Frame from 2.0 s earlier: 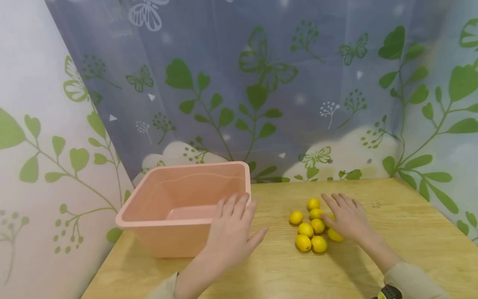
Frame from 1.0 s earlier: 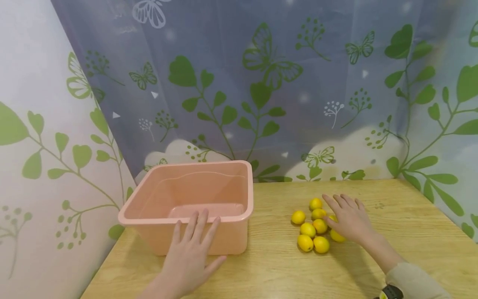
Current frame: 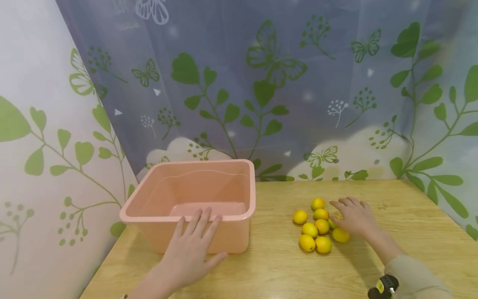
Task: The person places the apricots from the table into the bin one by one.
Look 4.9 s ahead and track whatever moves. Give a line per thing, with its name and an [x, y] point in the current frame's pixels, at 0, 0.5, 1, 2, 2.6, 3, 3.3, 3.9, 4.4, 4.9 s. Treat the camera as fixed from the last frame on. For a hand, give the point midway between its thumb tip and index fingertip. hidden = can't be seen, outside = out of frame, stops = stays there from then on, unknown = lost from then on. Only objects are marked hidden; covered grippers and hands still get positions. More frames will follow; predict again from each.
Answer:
yellow apricot: [320, 215] [320, 215] [319, 214] [316, 208] [298, 202] [289, 198] [281, 192] [250, 180] [215, 196] [177, 214]
right hand: [325, 207] [320, 209] [316, 210] [310, 205] [294, 200] [285, 195] [278, 190] [250, 179] [240, 178] [272, 184]

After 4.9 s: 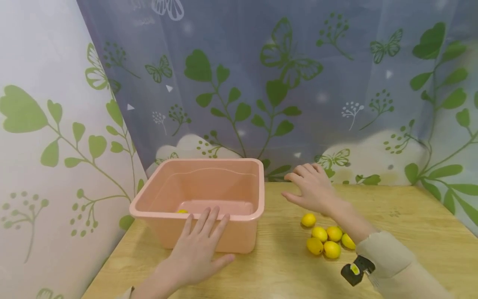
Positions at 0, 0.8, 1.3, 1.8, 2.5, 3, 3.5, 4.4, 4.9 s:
yellow apricot: [308, 220] [308, 220] [308, 219] [310, 220] [314, 220] [309, 210] [298, 200] [252, 183] [251, 194]
right hand: [282, 186] [313, 209] [302, 216] [303, 214] [308, 214] [303, 208] [291, 198] [249, 182] [235, 184]

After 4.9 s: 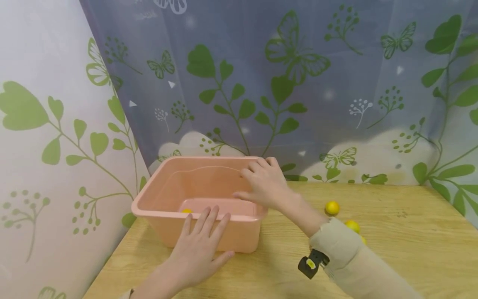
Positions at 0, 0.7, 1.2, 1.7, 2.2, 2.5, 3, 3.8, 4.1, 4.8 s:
yellow apricot: [254, 193] [251, 208] stops
greenish-yellow apricot: [353, 227] [353, 227] [353, 227] [353, 227] [353, 227] [351, 228] [351, 227] [354, 211] [345, 204] [307, 190]
right hand: [239, 184] [288, 187] [332, 208] [354, 219] [350, 222] [347, 223] [344, 224] [347, 209] [339, 204] [302, 188]

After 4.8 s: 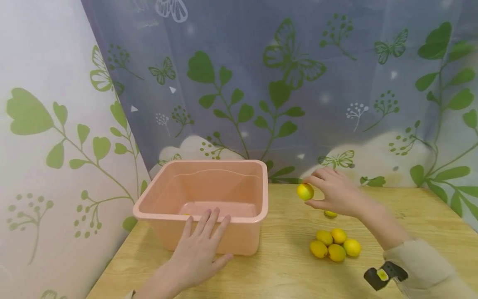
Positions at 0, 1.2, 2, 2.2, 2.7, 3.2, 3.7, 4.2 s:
greenish-yellow apricot: [305, 191] hidden hidden [252, 215] stops
right hand: [301, 190] [244, 188] [277, 192] [291, 195] [319, 209] [332, 226] [332, 232] [331, 232]

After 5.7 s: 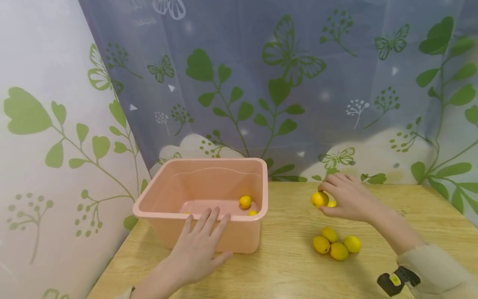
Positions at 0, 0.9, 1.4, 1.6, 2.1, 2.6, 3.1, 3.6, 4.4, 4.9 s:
orange-yellow apricot: [320, 199] [265, 187] [249, 192] hidden hidden hidden hidden hidden hidden hidden
right hand: [315, 197] [265, 186] [250, 188] [251, 188] [281, 184] [309, 188] [320, 194] [323, 200] [324, 206] [321, 206]

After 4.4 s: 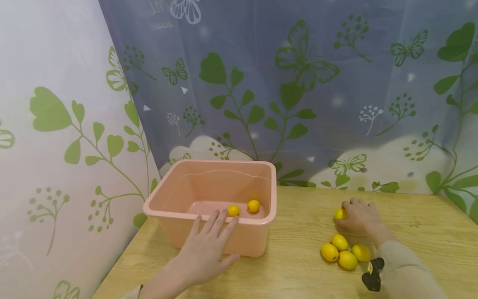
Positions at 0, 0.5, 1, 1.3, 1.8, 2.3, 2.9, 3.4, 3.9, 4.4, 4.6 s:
yellow apricot: [341, 214] [337, 213] [326, 211] [319, 209] [309, 204] [290, 197] [263, 198] [254, 200] [255, 208] [257, 216] [257, 216]
right hand: [334, 212] [330, 212] [320, 210] [313, 207] [304, 202] [286, 197] [263, 197] [253, 200] [258, 197] [298, 200] [310, 204]

